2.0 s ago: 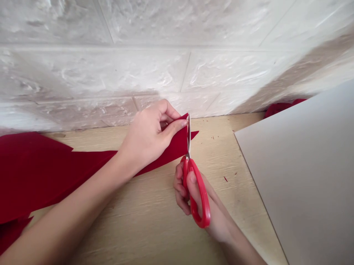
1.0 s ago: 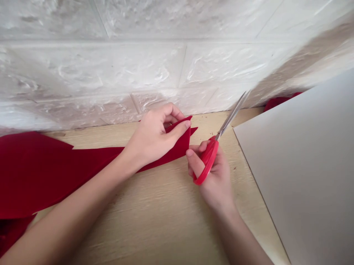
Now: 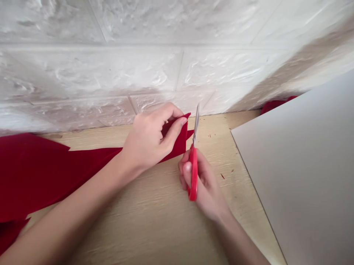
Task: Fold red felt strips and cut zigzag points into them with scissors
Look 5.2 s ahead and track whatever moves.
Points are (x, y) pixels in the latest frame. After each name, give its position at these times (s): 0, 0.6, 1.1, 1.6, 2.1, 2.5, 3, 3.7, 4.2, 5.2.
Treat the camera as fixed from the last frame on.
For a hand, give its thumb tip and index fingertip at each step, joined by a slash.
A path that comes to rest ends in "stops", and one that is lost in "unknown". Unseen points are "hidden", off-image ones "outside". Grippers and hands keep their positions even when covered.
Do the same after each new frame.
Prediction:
red-handled scissors: (194, 155) (185, 164) (185, 162) (184, 161) (183, 160) (186, 160) (188, 156) (186, 161) (185, 164) (185, 164)
long red felt strip: (91, 163) (86, 162) (90, 162) (91, 164) (91, 164) (94, 163) (93, 163) (84, 165) (74, 173) (70, 176)
left hand: (182, 120)/(181, 126) (178, 114)/(175, 123) (179, 118)/(174, 128) (179, 119)/(175, 130) (178, 120)/(174, 129) (181, 123)/(176, 131) (180, 121)/(174, 131) (179, 119)/(174, 131) (176, 119)/(171, 131) (176, 118)/(172, 132)
right hand: (182, 156)/(187, 167) (176, 169)/(177, 178) (180, 162)/(179, 180) (179, 160)/(178, 177) (179, 158)/(178, 177) (185, 156)/(177, 175) (184, 154)/(182, 172) (181, 159)/(179, 176) (181, 163)/(178, 179) (181, 165)/(179, 179)

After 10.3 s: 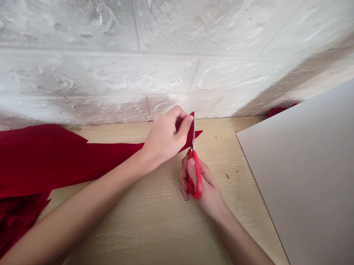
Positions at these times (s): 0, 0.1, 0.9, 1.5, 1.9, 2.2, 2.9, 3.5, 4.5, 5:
red-handled scissors: (193, 156) (194, 155) (191, 158) (204, 149) (226, 144) (231, 146) (227, 147) (216, 146) (238, 130) (192, 155)
long red felt strip: (104, 158) (104, 158) (103, 158) (103, 158) (105, 159) (104, 160) (101, 160) (103, 160) (106, 160) (75, 153)
left hand: (190, 117)/(185, 127) (190, 117)/(185, 127) (186, 114)/(181, 125) (187, 115)/(182, 124) (201, 124)/(197, 134) (201, 120)/(199, 131) (199, 123)/(196, 132) (194, 128)/(194, 135) (201, 134)/(198, 139) (183, 94)/(184, 100)
right hand: (187, 155)/(187, 174) (188, 154)/(186, 172) (184, 157)/(185, 173) (194, 150)/(192, 161) (195, 147)/(209, 151) (196, 153)/(209, 154) (193, 150)/(208, 153) (188, 153)/(201, 152) (202, 132)/(217, 133) (178, 155)/(183, 163)

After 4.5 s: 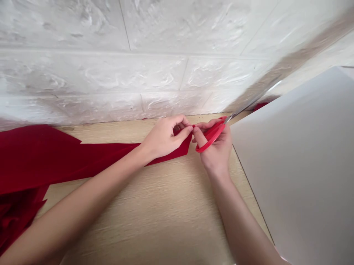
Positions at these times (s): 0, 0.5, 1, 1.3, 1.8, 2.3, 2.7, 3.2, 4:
red-handled scissors: (225, 123) (183, 147) (186, 149) (190, 147) (185, 149) (220, 131) (216, 134) (215, 134) (222, 131)
long red felt strip: (102, 157) (72, 149) (69, 150) (68, 151) (72, 150) (80, 155) (74, 162) (81, 174) (33, 169)
left hand: (192, 128)/(190, 134) (173, 90)/(174, 96) (179, 93)/(176, 104) (176, 93)/(175, 103) (179, 97)/(178, 103) (190, 108)/(189, 113) (195, 113)/(194, 119) (187, 131)/(187, 129) (143, 159)/(141, 141)
right hand: (193, 126)/(207, 127) (171, 148)/(176, 155) (176, 149)/(176, 161) (180, 145)/(181, 159) (176, 146)/(180, 163) (187, 135)/(199, 139) (185, 143)/(200, 142) (188, 138)/(199, 137) (193, 134)/(206, 134)

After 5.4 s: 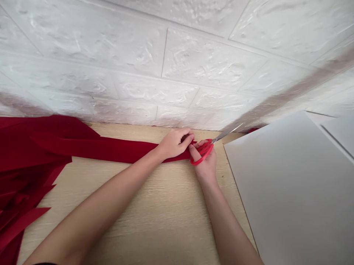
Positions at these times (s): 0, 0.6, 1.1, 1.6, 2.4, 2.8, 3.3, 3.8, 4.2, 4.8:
red-handled scissors: (211, 143) (211, 144) (212, 144) (194, 152) (194, 155) (195, 154) (194, 153) stops
left hand: (193, 136)/(191, 142) (194, 136)/(193, 142) (195, 135)/(193, 141) (193, 118)/(192, 125) (191, 118)/(187, 126) (191, 120)/(189, 127) (191, 121)/(189, 128) (192, 121)/(191, 127) stops
right hand: (189, 144)/(199, 146) (190, 144)/(199, 146) (191, 143)/(200, 146) (185, 151)/(188, 161) (187, 151)/(187, 166) (191, 149)/(187, 165) (188, 149)/(187, 165) stops

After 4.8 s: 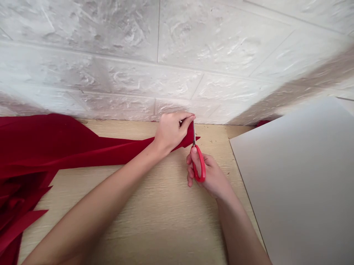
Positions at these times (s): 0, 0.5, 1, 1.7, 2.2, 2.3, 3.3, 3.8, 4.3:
red-handled scissors: (196, 149) (214, 142) (203, 150) (195, 151) (195, 152) (195, 152) (213, 144) (217, 142) (217, 142)
long red felt strip: (110, 152) (110, 153) (105, 153) (104, 152) (104, 153) (103, 153) (103, 154) (94, 157) (94, 157)
left hand: (193, 116)/(195, 123) (196, 118)/(195, 124) (196, 110)/(196, 115) (192, 106)/(193, 110) (193, 107)/(193, 111) (192, 107)/(193, 111) (196, 111)/(196, 115) (208, 89)/(200, 108) (176, 93)/(172, 103)
right hand: (188, 145)/(189, 164) (205, 139)/(205, 153) (197, 145)/(193, 158) (189, 147)/(189, 163) (190, 147)/(190, 163) (190, 147)/(191, 164) (203, 140)/(207, 155) (212, 146)/(215, 151) (217, 147)/(219, 147)

